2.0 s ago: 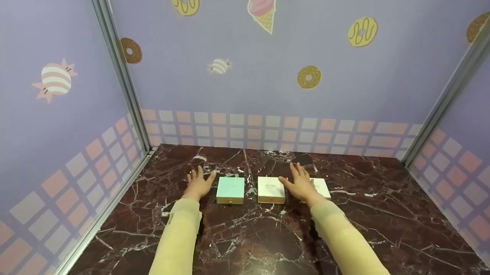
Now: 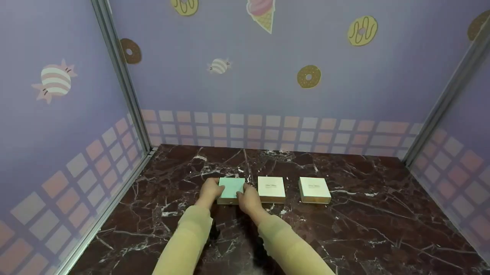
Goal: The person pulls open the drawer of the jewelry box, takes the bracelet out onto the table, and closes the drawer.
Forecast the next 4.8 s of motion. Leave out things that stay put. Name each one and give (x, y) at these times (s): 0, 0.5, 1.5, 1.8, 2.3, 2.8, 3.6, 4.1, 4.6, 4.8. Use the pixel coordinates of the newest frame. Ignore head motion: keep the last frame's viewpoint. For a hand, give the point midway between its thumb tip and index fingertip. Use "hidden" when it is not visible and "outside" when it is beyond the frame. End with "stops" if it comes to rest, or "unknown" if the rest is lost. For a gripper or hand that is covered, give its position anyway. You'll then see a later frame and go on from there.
mint green jewelry box with sliding drawer: hidden (232, 192) (232, 199) (233, 202) (240, 211) (247, 217) (260, 225) (266, 229) (270, 231) (270, 230)

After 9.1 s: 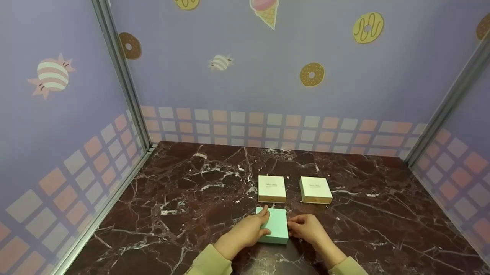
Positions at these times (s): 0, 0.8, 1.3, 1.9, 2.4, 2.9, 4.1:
right hand: (284, 221) (285, 223) (286, 223) (288, 223) (291, 224) (293, 224) (301, 225)

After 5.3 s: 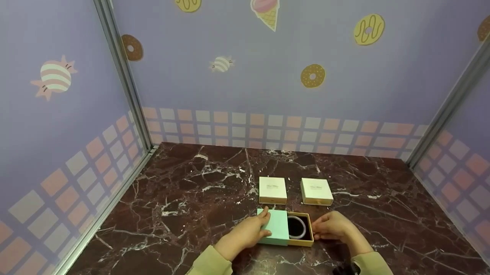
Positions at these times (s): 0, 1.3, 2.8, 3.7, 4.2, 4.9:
right hand: (308, 226) (311, 227) (303, 209) (297, 215) stops

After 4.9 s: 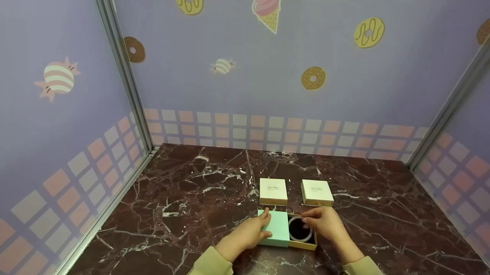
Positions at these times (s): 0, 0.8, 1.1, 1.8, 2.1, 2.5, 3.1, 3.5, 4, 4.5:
pale translucent bangle bracelet: (301, 228) (307, 224) (312, 224) (330, 220) (337, 221) (344, 223) (346, 227) stops
right hand: (300, 216) (308, 211) (312, 210) (330, 209) (336, 211) (345, 213) stops

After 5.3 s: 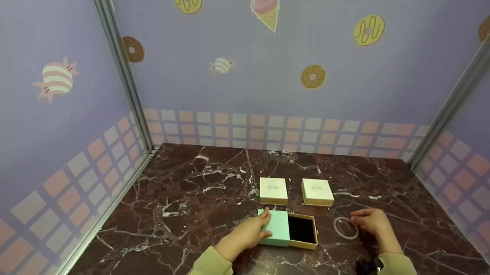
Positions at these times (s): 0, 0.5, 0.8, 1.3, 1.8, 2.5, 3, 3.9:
right hand: (348, 214) (349, 212) (350, 209) (346, 207) (340, 208) (328, 211) (321, 215) (313, 220)

